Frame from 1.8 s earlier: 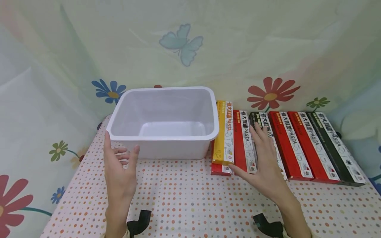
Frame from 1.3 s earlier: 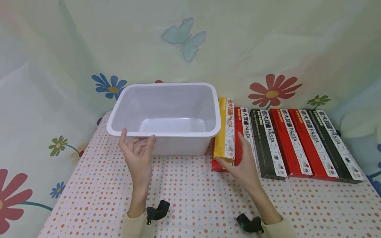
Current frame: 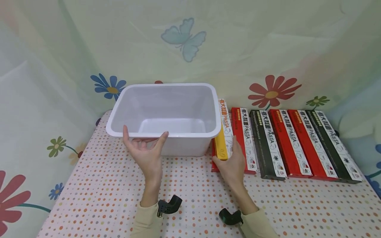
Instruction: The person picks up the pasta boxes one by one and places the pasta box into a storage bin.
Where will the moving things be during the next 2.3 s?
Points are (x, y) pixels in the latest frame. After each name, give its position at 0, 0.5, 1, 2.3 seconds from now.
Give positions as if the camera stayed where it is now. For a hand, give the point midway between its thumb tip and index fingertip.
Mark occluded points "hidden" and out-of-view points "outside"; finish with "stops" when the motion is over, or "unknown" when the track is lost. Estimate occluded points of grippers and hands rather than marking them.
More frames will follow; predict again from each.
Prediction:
yellow pasta box: (224, 130) (236, 136) (270, 130) (181, 115)
right hand: (233, 146) (252, 154) (294, 157) (210, 115)

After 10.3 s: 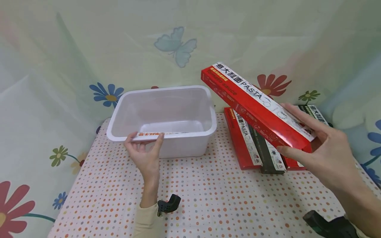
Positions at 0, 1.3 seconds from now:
red pasta box: (256, 107) (177, 116)
right hand: (291, 126) (193, 110)

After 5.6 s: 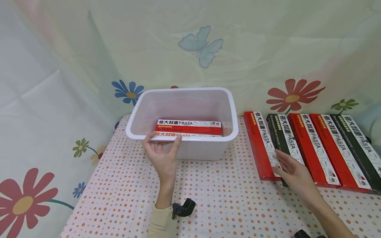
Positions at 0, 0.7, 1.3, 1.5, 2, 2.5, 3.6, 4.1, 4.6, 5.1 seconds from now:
red pasta box: (262, 144) (262, 144) (259, 145) (259, 145) (258, 144) (258, 144) (283, 153) (262, 111) (210, 109) (191, 115)
right hand: (283, 156) (277, 161) (275, 165) (273, 165) (271, 164) (274, 164) (310, 174) (297, 132) (243, 116) (221, 116)

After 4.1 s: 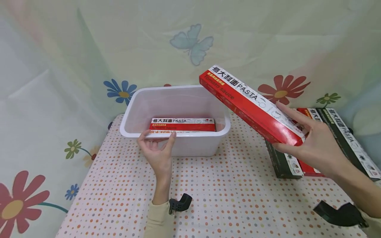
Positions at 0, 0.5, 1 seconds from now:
red pasta box: (251, 106) (202, 106) (184, 113)
right hand: (285, 125) (234, 111) (212, 113)

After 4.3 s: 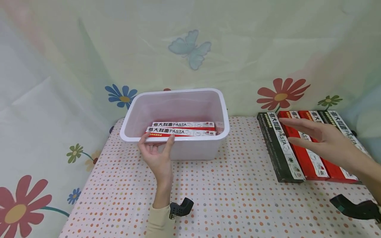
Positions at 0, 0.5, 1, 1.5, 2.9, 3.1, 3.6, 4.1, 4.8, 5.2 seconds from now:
black pasta box: (280, 146) (280, 146) (280, 146) (279, 146) (275, 144) (275, 145) (274, 145) (274, 153) (276, 135) (245, 109)
right hand: (293, 130) (302, 152) (306, 160) (296, 161) (291, 163) (292, 164) (294, 164) (297, 171) (302, 155) (278, 130)

